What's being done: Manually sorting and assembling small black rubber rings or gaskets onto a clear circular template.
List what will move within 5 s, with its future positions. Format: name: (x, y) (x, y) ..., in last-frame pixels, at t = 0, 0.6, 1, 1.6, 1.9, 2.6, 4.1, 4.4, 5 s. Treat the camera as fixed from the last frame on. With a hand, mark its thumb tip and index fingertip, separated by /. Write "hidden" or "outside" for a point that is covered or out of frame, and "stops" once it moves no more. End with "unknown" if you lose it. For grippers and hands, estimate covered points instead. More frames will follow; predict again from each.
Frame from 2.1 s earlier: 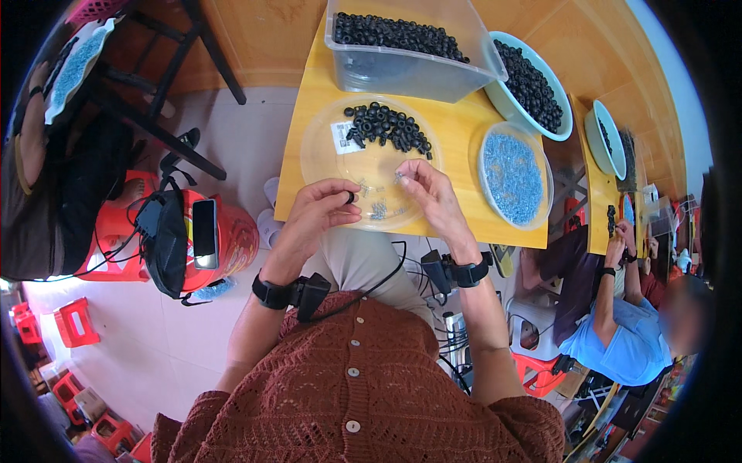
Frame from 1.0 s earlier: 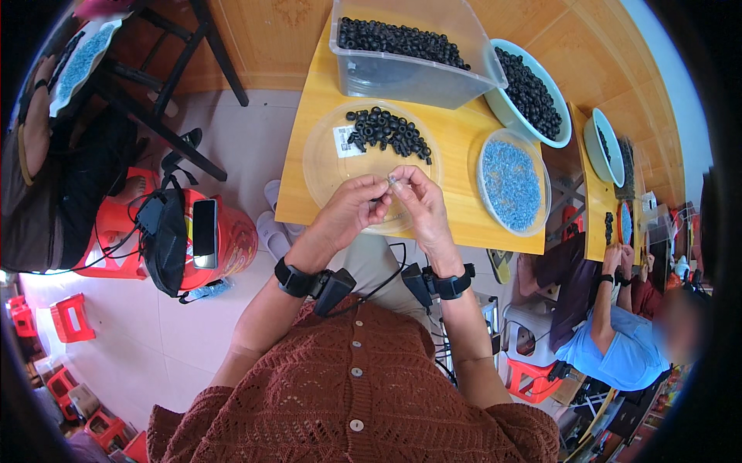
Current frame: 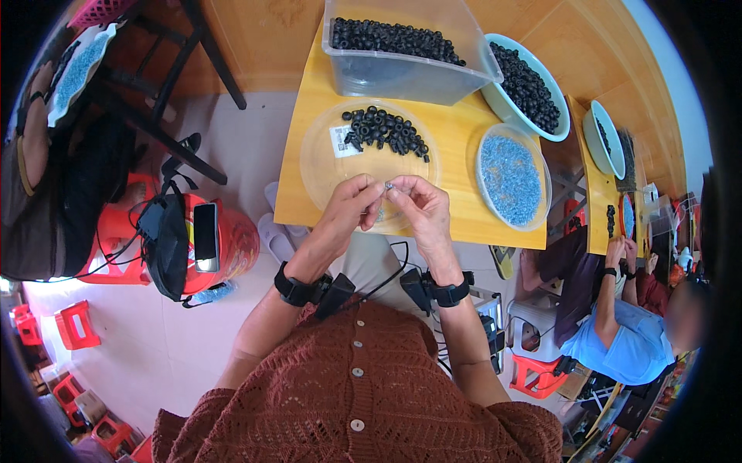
left hand: (380, 184)/(380, 198) (379, 185)/(380, 207) (391, 194)/(384, 189) (373, 185)/(377, 200) (364, 180)/(369, 195) (350, 190)/(356, 203) (324, 189)/(333, 200) (327, 191)/(338, 200) (326, 201)/(334, 205)
right hand: (392, 192)/(389, 183) (394, 195)/(390, 194) (397, 191)/(390, 191) (395, 195)/(398, 191) (411, 186)/(408, 182) (409, 193)/(407, 181) (380, 196)/(379, 187) (354, 205)/(350, 191) (381, 206)/(379, 195)

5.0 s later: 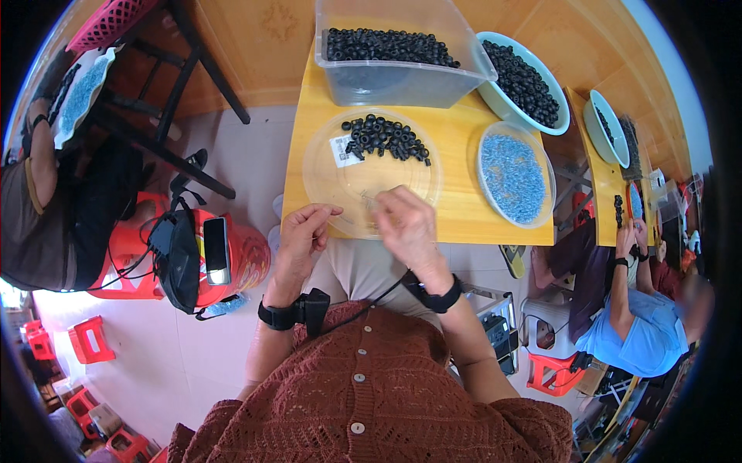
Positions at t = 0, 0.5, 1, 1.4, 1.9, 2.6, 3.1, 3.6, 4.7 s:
left hand: (328, 210)/(337, 214) (325, 210)/(335, 215) (325, 211)/(335, 216) (326, 211)/(337, 215) (349, 213)/(357, 219) (362, 221)/(365, 224) (344, 216)/(351, 218) (335, 213)/(342, 216) (348, 240)/(347, 225)
right hand: (382, 211)/(380, 201) (400, 203)/(399, 198) (375, 206)/(371, 196) (402, 215)/(388, 207) (391, 214)/(385, 206) (377, 223)/(373, 211) (375, 226)/(372, 217) (363, 220)/(359, 209) (428, 198)/(426, 193)

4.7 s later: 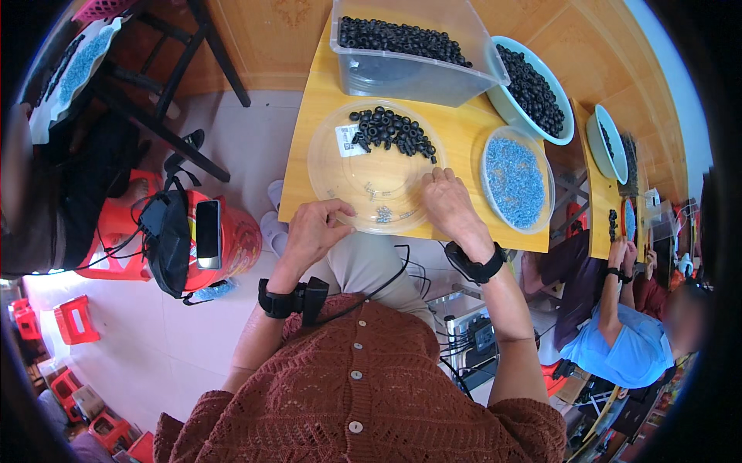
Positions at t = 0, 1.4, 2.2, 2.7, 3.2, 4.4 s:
left hand: (349, 231)/(348, 216) (348, 231)/(349, 215) (348, 231)/(349, 216) (348, 229)/(349, 215) (350, 230)/(350, 216) (345, 202)/(351, 200)
right hand: (432, 195)/(429, 190) (403, 213)/(392, 203) (424, 194)/(417, 185) (387, 162)/(377, 154) (380, 158)/(374, 155) (356, 204)/(354, 193)

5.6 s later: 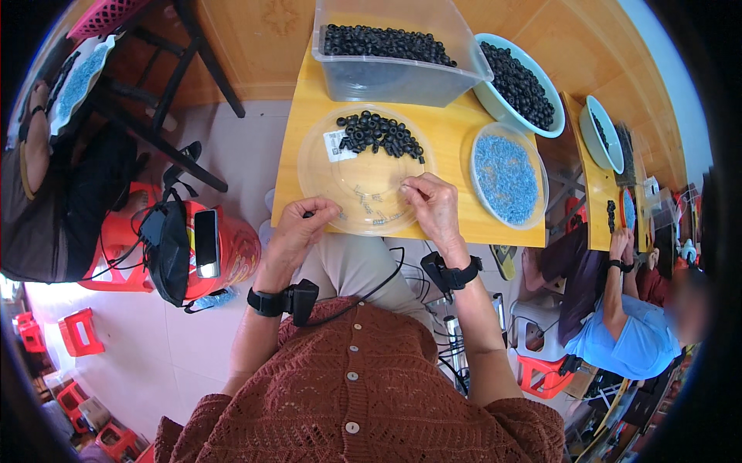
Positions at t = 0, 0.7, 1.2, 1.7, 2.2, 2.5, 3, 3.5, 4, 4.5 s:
black rubber ring: (308, 214) (309, 216) (308, 217) (332, 209) (331, 213) (330, 215) stops
left hand: (335, 209)/(336, 208) (335, 213)/(336, 214) (334, 212)/(336, 215) (360, 205)/(365, 206) (358, 210)/(361, 213) (359, 220)/(360, 223) stops
right hand: (407, 188)/(406, 184) (409, 191)/(409, 186) (383, 211)/(386, 205) (372, 198)/(370, 196) (370, 218)/(366, 205) (370, 229)/(365, 216) (416, 194)/(415, 187) (407, 186)/(409, 181) (393, 220)/(395, 215) (405, 205)/(407, 203)

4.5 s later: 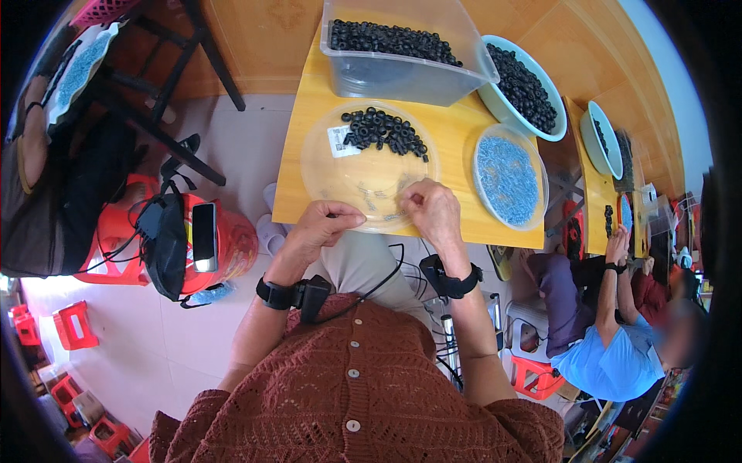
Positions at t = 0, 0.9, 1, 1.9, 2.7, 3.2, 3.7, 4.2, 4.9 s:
black rubber ring: (332, 215) hidden hidden (353, 195) hidden hidden (327, 205) (322, 210) (322, 211)
left hand: (361, 220)/(361, 222) (357, 215)/(356, 217) (357, 216)/(356, 217) (385, 198)/(385, 190) (380, 187)/(384, 193) (388, 187)/(387, 196) (357, 198)/(361, 205) (349, 205)/(353, 211) (350, 206)/(352, 212)
right hand: (408, 203)/(410, 201) (401, 209)/(400, 207) (405, 207)/(403, 205) (393, 192)/(391, 172) (391, 190)/(397, 164) (391, 197)/(389, 182) (413, 179)/(413, 170) (413, 177)/(415, 170) (425, 203)/(422, 199)

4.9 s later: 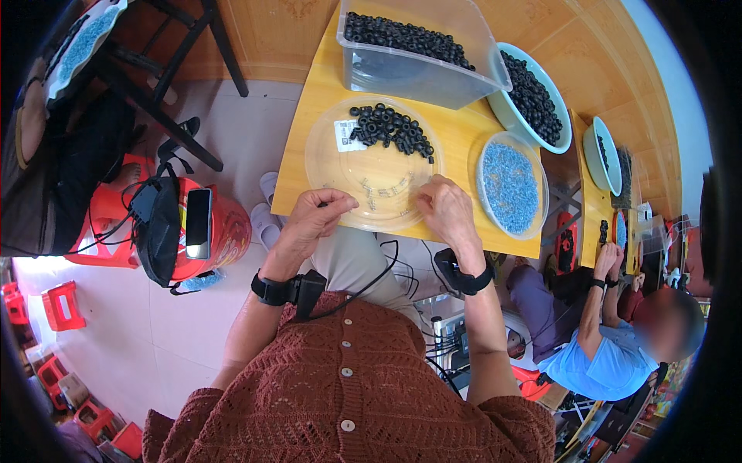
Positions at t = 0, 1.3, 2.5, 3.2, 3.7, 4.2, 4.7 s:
right hand: (426, 204)/(423, 199) (435, 201)/(426, 195) (434, 203)/(427, 195) (400, 216)/(413, 206) (404, 216)/(411, 208) (403, 214)/(399, 203) (383, 212)/(380, 203)

